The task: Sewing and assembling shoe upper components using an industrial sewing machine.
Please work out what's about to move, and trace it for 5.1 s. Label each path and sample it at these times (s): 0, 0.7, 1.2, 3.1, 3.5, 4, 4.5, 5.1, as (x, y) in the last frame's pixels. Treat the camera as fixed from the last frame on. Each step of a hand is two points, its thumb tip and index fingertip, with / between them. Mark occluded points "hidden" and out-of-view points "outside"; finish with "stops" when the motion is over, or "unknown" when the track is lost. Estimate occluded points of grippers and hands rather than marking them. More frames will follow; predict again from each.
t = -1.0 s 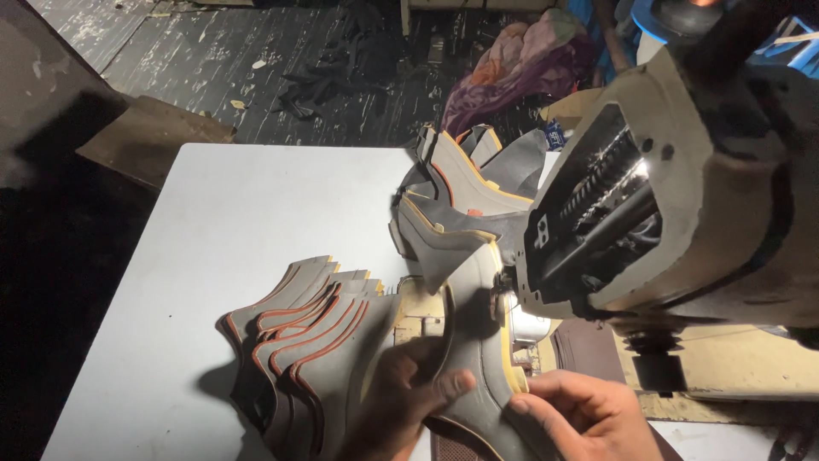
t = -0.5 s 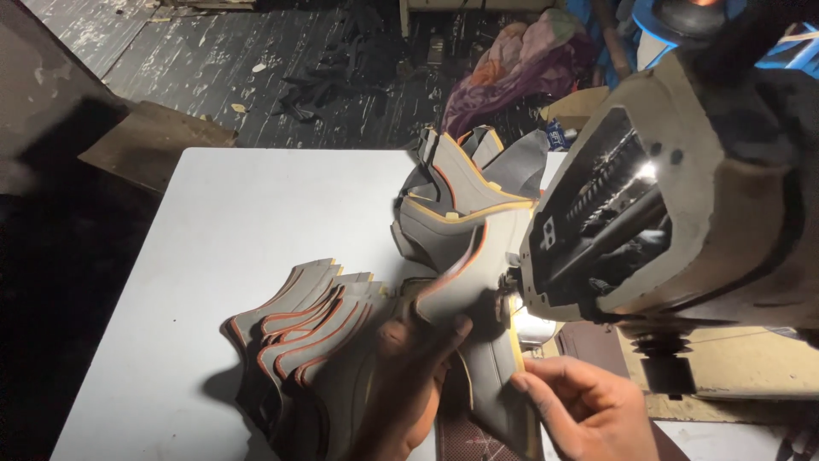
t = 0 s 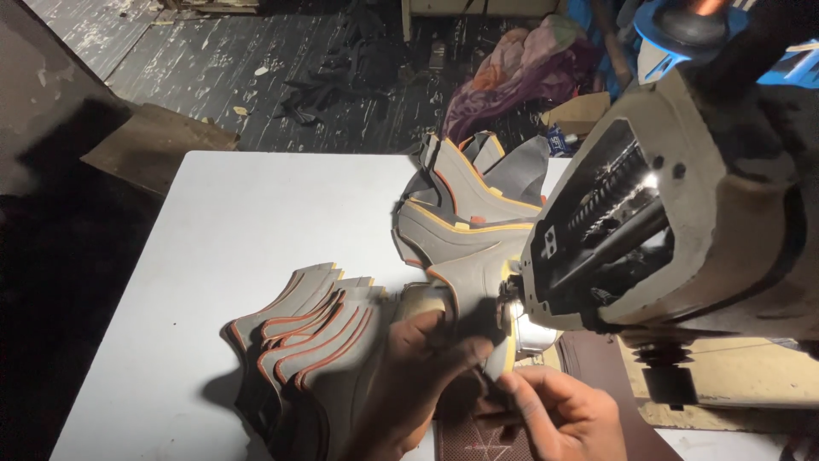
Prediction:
grey shoe panel with orange and yellow trim: (343, 378) (343, 378) (370, 391) (467, 414) (480, 369) (468, 298) (464, 266) (465, 260)
brown lining piece: (596, 366) (596, 366) (588, 441) hidden hidden hidden hidden (433, 314)
left hand: (485, 347)/(481, 334) (427, 378)/(418, 373) (364, 394)/(351, 368) (482, 368)/(463, 309) (481, 409)/(476, 378) (461, 353)/(459, 324) (485, 355)/(482, 337) (481, 322)/(485, 313)
right hand: (514, 385)/(503, 380) (623, 429)/(651, 423) (608, 426)/(615, 409) (518, 456)/(515, 430) (533, 405)/(521, 391) (512, 401)/(514, 381) (513, 378)/(497, 378) (509, 383)/(499, 390)

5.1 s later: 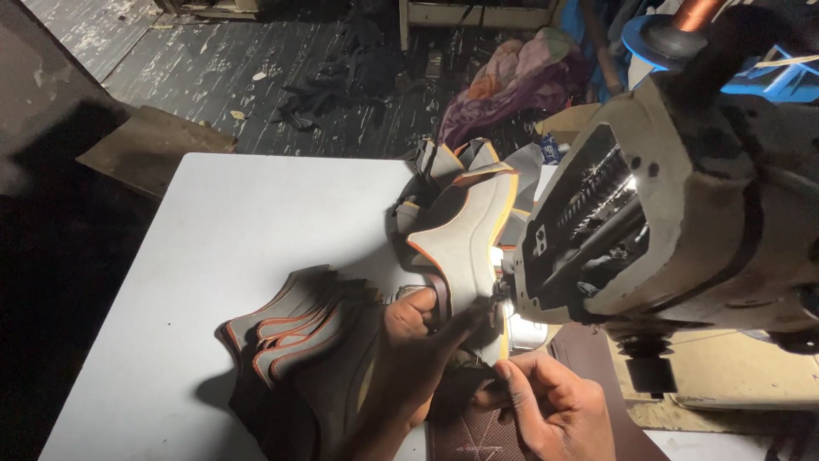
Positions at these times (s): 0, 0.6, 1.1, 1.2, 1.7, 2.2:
grey shoe panel with orange and yellow trim: (466, 252) (476, 276) (463, 247) (461, 239) (480, 241) (480, 241)
brown lining piece: (439, 292) (439, 291) (439, 290) (435, 276) hidden hidden
grey shoe panel with orange and yellow trim: (333, 384) (333, 384) (333, 384) (333, 384) (333, 384) (370, 423)
brown lining piece: (591, 362) (591, 362) (591, 362) (591, 362) (591, 362) outside
left hand: (481, 310)/(484, 302) (481, 346)/(484, 331) (481, 303)/(487, 289) (480, 288)/(486, 277) (443, 414)/(428, 398) (351, 388)/(340, 386)
right hand: (506, 371)/(496, 378) (494, 404)/(490, 411) (511, 358)/(497, 361) (512, 357)/(497, 356) (634, 425)/(650, 411) (615, 425)/(627, 407)

